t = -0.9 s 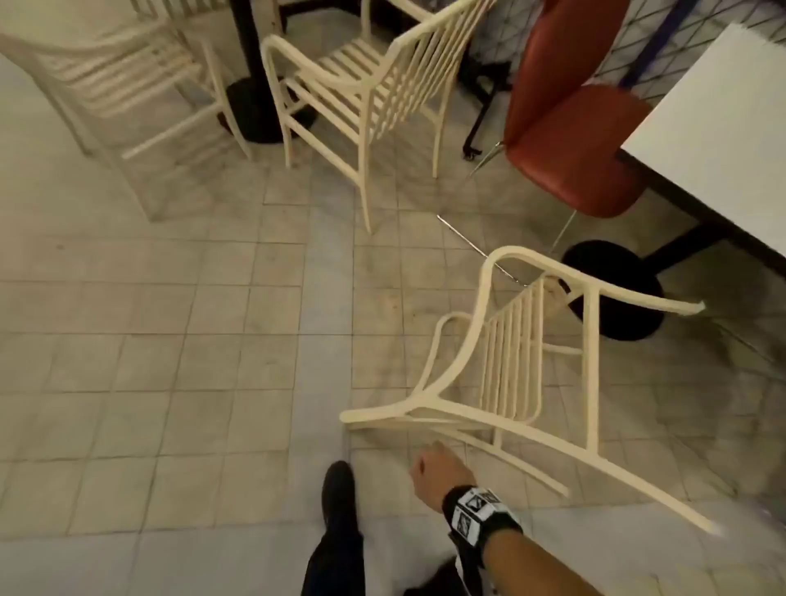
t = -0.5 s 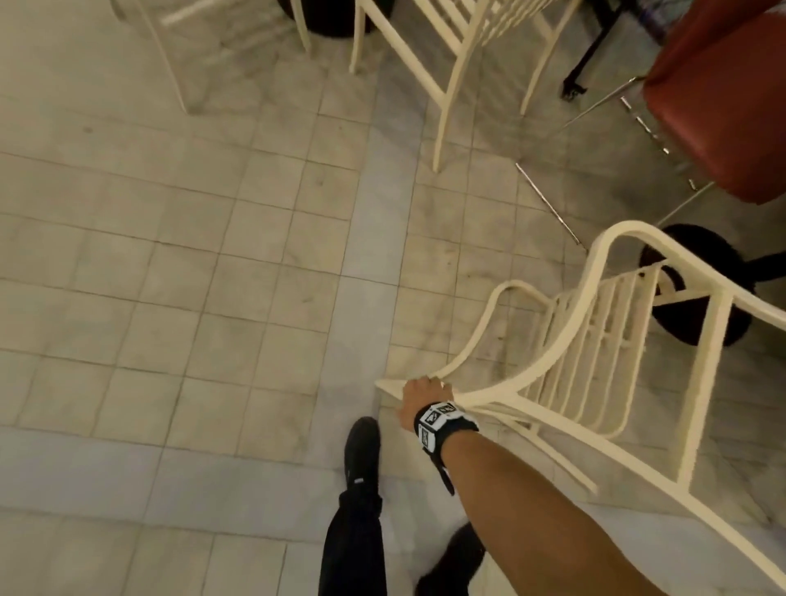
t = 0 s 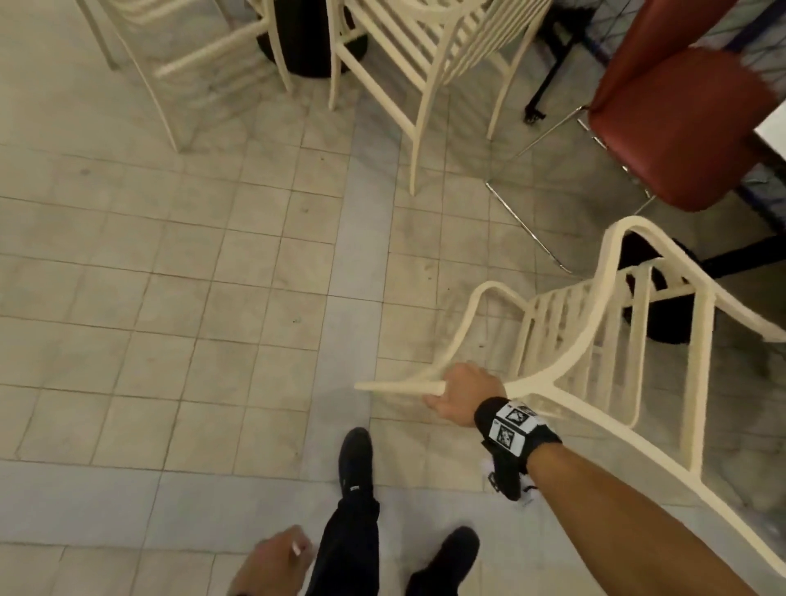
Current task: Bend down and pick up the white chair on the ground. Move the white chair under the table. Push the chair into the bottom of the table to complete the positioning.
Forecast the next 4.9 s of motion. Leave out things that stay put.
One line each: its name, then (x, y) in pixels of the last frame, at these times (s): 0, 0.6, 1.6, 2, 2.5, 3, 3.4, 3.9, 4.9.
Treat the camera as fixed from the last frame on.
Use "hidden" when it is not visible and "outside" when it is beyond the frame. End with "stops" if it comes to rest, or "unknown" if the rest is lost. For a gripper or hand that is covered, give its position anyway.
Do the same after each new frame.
white slatted armchair: (689, 453) outside outside outside outside outside outside outside outside

